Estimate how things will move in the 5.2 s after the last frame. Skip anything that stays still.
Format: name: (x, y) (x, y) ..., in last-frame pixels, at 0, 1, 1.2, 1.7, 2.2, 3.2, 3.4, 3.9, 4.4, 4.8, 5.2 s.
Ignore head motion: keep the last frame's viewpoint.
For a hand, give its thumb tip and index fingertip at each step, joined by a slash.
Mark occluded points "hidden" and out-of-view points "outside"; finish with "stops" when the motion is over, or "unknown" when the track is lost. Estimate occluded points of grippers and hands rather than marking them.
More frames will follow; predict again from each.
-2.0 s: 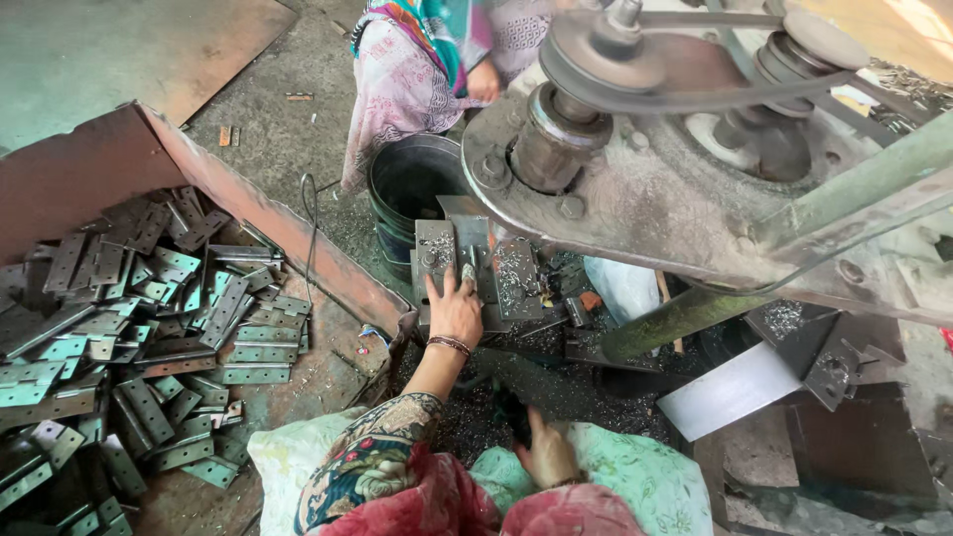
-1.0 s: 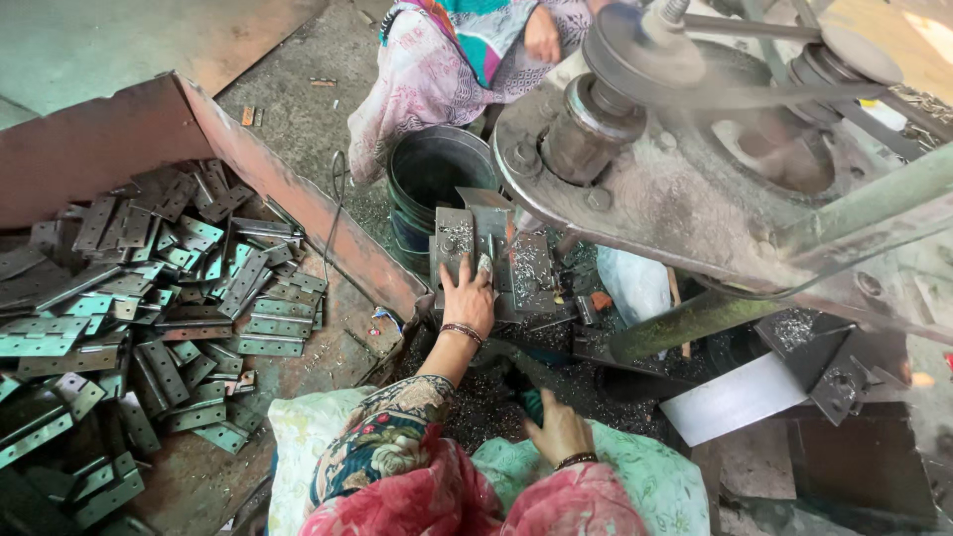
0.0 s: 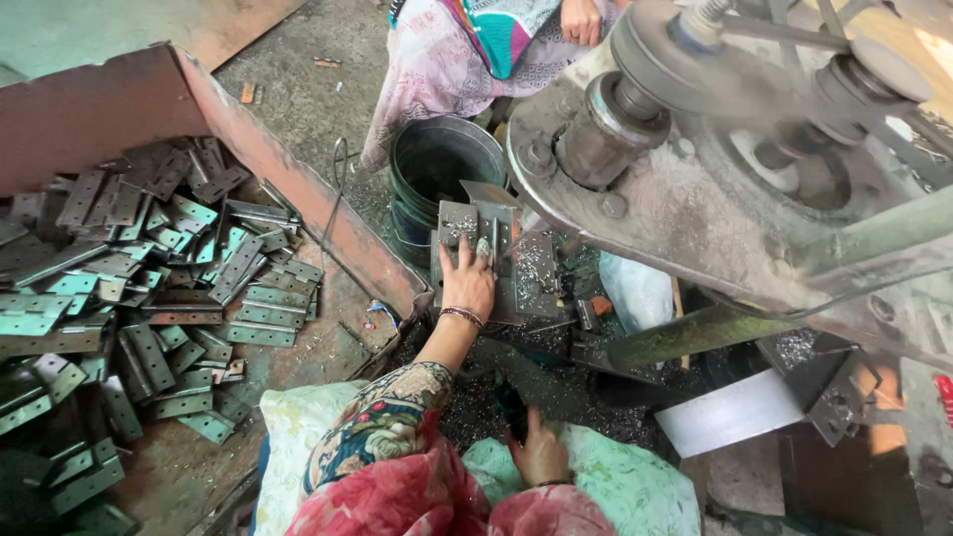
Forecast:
steel hinge: (493, 238) (498, 227) (493, 227) (493, 227) (493, 227) (493, 227) (493, 227) (493, 227) (491, 214) (492, 205) (488, 203)
steel hinge: (185, 396) (185, 396) (185, 396) (182, 394) (184, 393) (506, 283) (495, 275) (493, 272) (491, 264) (494, 254) (491, 250)
drill press lever with teal grip: (512, 409) (539, 390) (536, 384) (545, 374) (538, 380) (529, 386) (527, 390) (528, 396) (509, 408) (526, 408) (523, 407)
left hand: (491, 274)/(487, 263) (497, 277)/(490, 254) (424, 275)/(416, 251) (245, 373)/(233, 360) (256, 361)/(248, 362) (493, 331)/(515, 305) (492, 313)/(483, 287) (500, 322)/(490, 292) (493, 306)/(483, 288) (494, 290)/(488, 268) (490, 283)/(484, 268)
right hand: (513, 431)/(534, 401) (534, 413)/(552, 375) (534, 399)/(549, 366) (543, 393)/(559, 361) (535, 399)/(552, 365) (523, 407)/(541, 374) (520, 408)/(538, 377) (519, 413)/(538, 379) (506, 427)/(527, 400) (521, 428)/(538, 393) (519, 422)/(538, 389)

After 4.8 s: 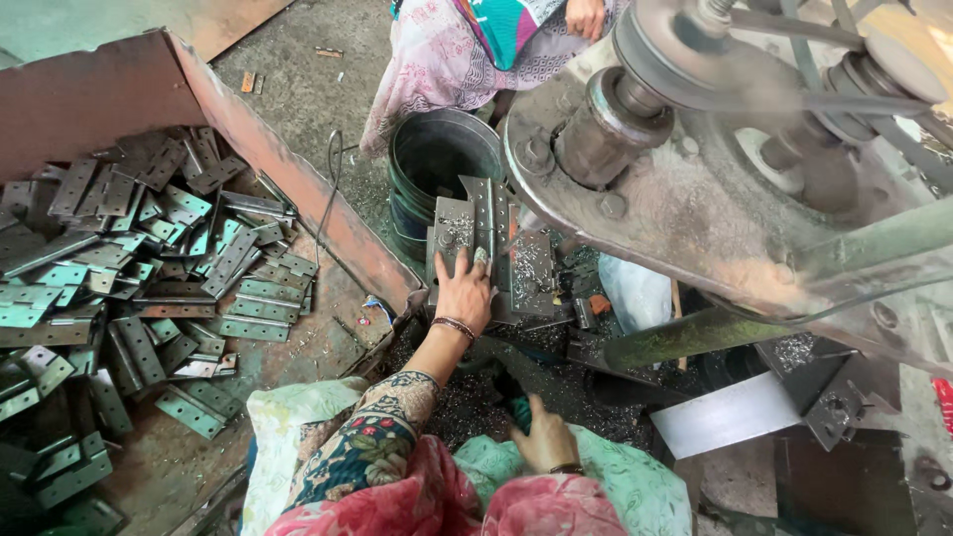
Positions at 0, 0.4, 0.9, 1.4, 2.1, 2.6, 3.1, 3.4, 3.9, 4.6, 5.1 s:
steel hinge: (490, 255) (488, 251) (487, 240) (488, 239) (490, 233) (493, 269) (509, 292) (515, 307) (496, 295) (490, 271) (492, 259)
drill press lever with teal grip: (520, 409) (516, 408) (507, 401) (504, 413) (508, 408) (523, 395) (531, 396) (550, 371) (530, 387) (506, 407) (521, 403)
left hand: (490, 290)/(485, 267) (486, 283)/(480, 267) (486, 286)/(485, 264) (483, 280)/(478, 267) (487, 278)/(482, 255) (490, 319)/(481, 300) (490, 325)/(498, 300) (505, 307)/(500, 295) (468, 292)/(468, 251) (489, 305)/(479, 298) (487, 295)/(479, 291)
right hand: (514, 429)/(532, 395) (512, 424)/(532, 390) (502, 428)/(523, 404) (499, 432)/(523, 403) (494, 435)/(518, 408) (520, 417)/(538, 383) (529, 415)/(544, 390) (537, 366)/(558, 339) (509, 336)/(513, 313) (504, 427)/(521, 394) (520, 431)/(536, 388)

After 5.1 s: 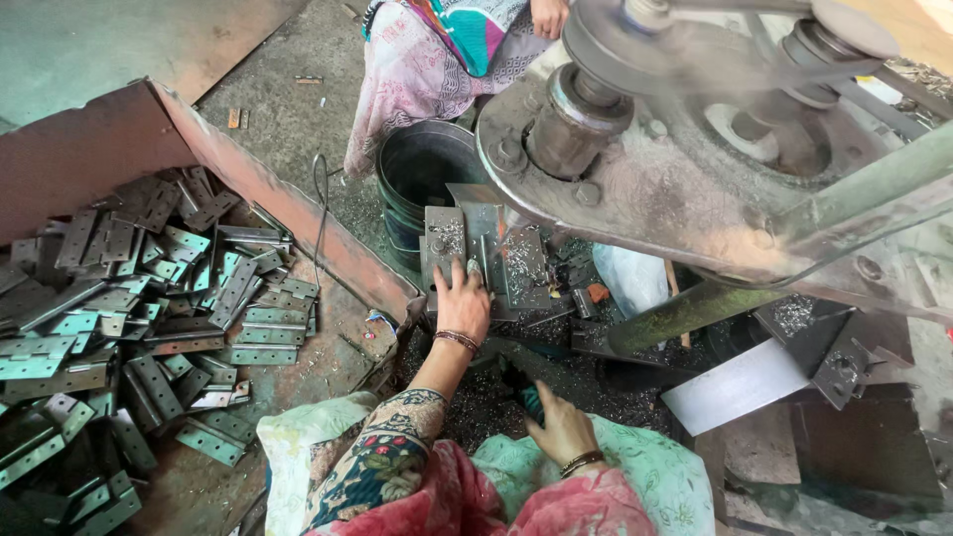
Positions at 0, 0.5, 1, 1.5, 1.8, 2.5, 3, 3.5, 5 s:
steel hinge: (482, 262) (483, 252) (477, 244) (477, 224) (479, 232) stops
steel hinge: (216, 438) (216, 438) (216, 438) (216, 438) (216, 438) (190, 464) (223, 448) (236, 439) (486, 277)
drill press lever with teal grip: (529, 399) (527, 401) (520, 399) (516, 394) (541, 384) (541, 380) (532, 381) (529, 385) (525, 392)
left hand: (482, 297)/(474, 295) (481, 283)/(474, 279) (480, 289)/(473, 278) (486, 278)/(476, 268) (436, 272)/(427, 251) (244, 433)/(222, 420) (230, 466)/(185, 437) (234, 438)/(204, 422) (480, 320)/(472, 317)
right hand: (531, 426)/(541, 383) (530, 429)/(543, 389) (525, 422)/(538, 382) (519, 426)/(533, 394) (537, 407)/(550, 369) (537, 398)/(551, 361) (532, 403)/(546, 364) (528, 403)/(541, 365) (522, 415)/(538, 373)

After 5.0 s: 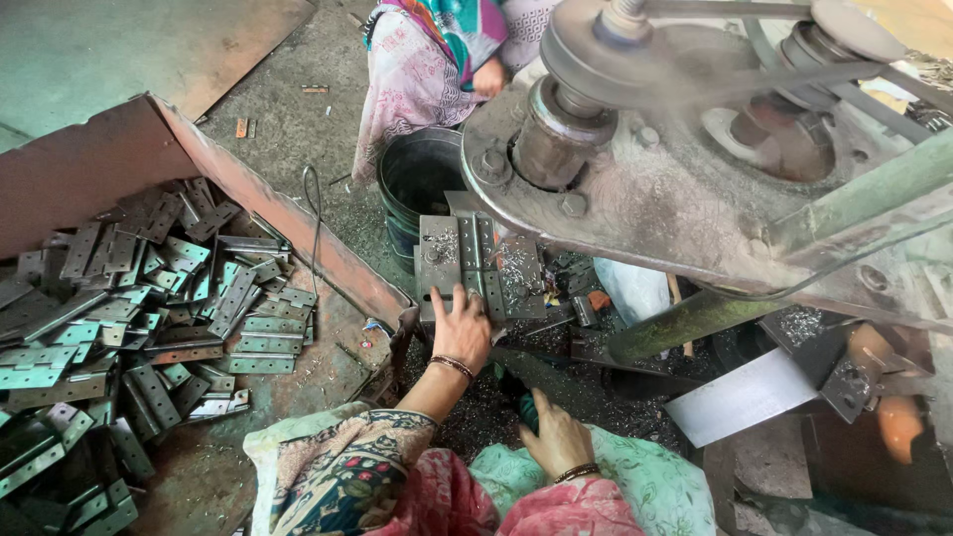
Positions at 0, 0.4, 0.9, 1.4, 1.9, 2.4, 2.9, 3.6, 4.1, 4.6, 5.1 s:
steel hinge: (476, 243) (474, 240) (474, 237) (469, 222) (468, 212) hidden hidden hidden hidden hidden hidden
steel hinge: (482, 290) (481, 288) (478, 286) (476, 271) (474, 260) (473, 253) (474, 242) (476, 309) (509, 317) (482, 310) (476, 291)
drill press lever with teal grip: (526, 406) (519, 415) (509, 425) (525, 417) (528, 409) (518, 413) (515, 419) (524, 414) (545, 419) (535, 418) (525, 416)
left hand: (478, 333)/(471, 329) (480, 318)/(471, 315) (490, 316)/(473, 308) (483, 304)/(473, 298) (477, 294)/(469, 288) (477, 301)/(468, 283) (476, 291)/(471, 268) (467, 350)/(467, 327) (480, 317)/(483, 304) (467, 314)/(465, 292) (480, 325)/(472, 319)
right hand: (522, 431)/(539, 388) (521, 445)/(538, 405) (509, 445)/(529, 422) (521, 437)/(537, 408) (525, 434)/(542, 407) (518, 433)/(535, 405) (516, 445)/(533, 420) (518, 432)/(539, 404) (532, 363)/(543, 342) (504, 352)/(500, 318) (520, 442)/(538, 393)

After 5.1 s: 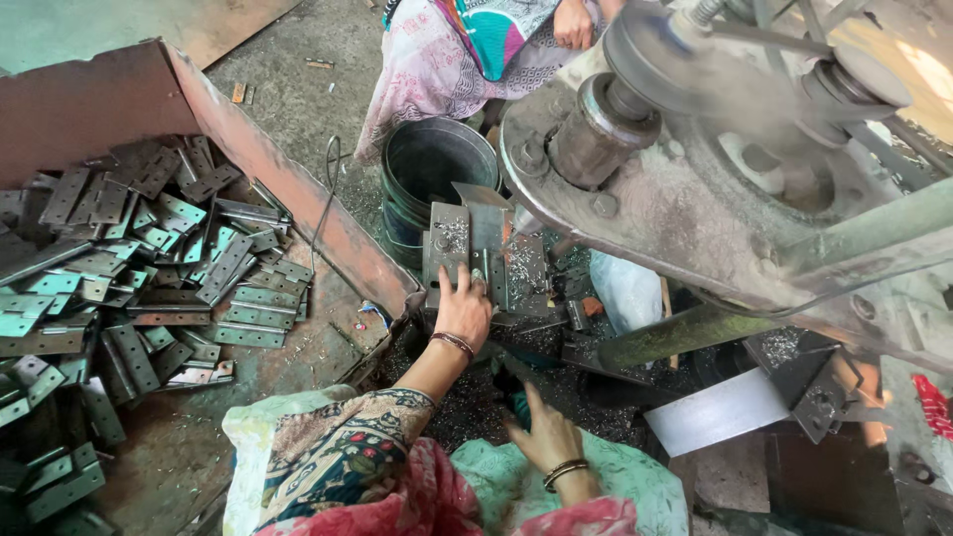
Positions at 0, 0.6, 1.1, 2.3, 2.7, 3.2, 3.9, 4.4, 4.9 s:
steel hinge: (484, 275) (488, 260) (487, 253) (490, 233) (488, 233) (491, 231) (491, 231) (491, 231) (491, 222)
steel hinge: (130, 362) (130, 362) (130, 362) (130, 362) (130, 362) (130, 362) (157, 346) (491, 284) (494, 272)
drill press lever with teal grip: (520, 404) (523, 404) (508, 403) (509, 405) (540, 392) (547, 375) (540, 380) (529, 387) (527, 391)
left hand: (486, 310)/(478, 303) (491, 291)/(484, 275) (496, 293)/(481, 280) (493, 277)/(484, 253) (483, 267)/(477, 242) (233, 352)/(214, 335) (230, 333)/(228, 327) (488, 310)/(492, 293) (496, 303)/(493, 280)
right hand: (513, 428)/(534, 382) (519, 426)/(534, 390) (505, 424)/(523, 399) (507, 431)/(527, 402) (532, 411)/(550, 378) (545, 394)/(559, 359) (540, 402)/(556, 367) (526, 407)/(542, 373) (520, 408)/(538, 374)

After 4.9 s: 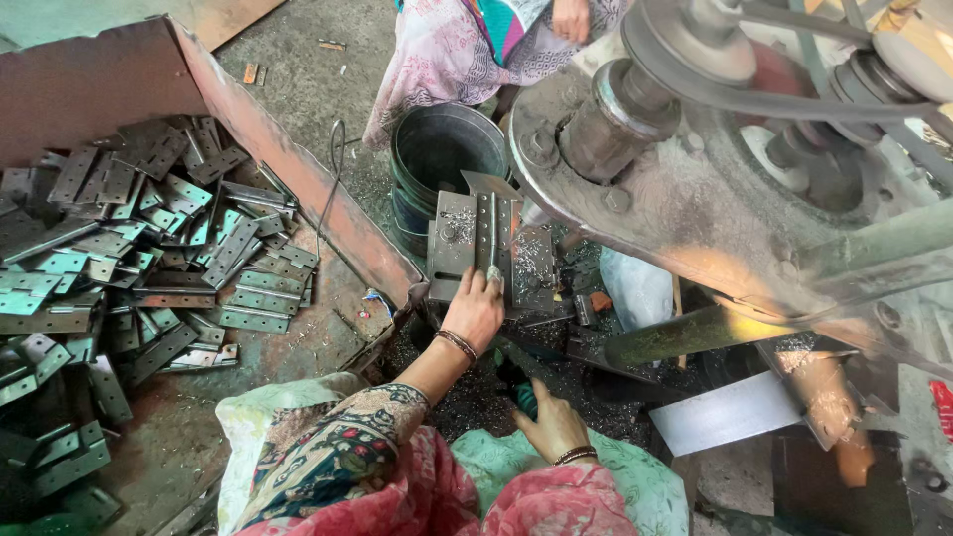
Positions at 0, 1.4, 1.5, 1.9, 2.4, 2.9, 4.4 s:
steel hinge: (493, 222) (496, 200) (492, 192) (488, 194) hidden hidden hidden
steel hinge: (491, 274) (491, 251) (488, 242) (490, 241) (493, 231) (497, 229) (494, 303)
drill press lever with teal grip: (524, 396) (517, 407) (505, 402) (517, 413) (524, 397) (514, 407) hidden
left hand: (496, 305)/(494, 281) (498, 286)/(486, 280) (495, 284)/(484, 276) (497, 275)/(488, 273) (496, 279)/(487, 268) (494, 273)/(487, 254) (479, 306)/(486, 273)
right hand: (516, 413)/(537, 379) (512, 424)/(532, 395) (502, 415)/(525, 394) (512, 433)/(532, 404) (516, 420)/(539, 393) (511, 432)/(534, 397) (508, 341)/(508, 303)

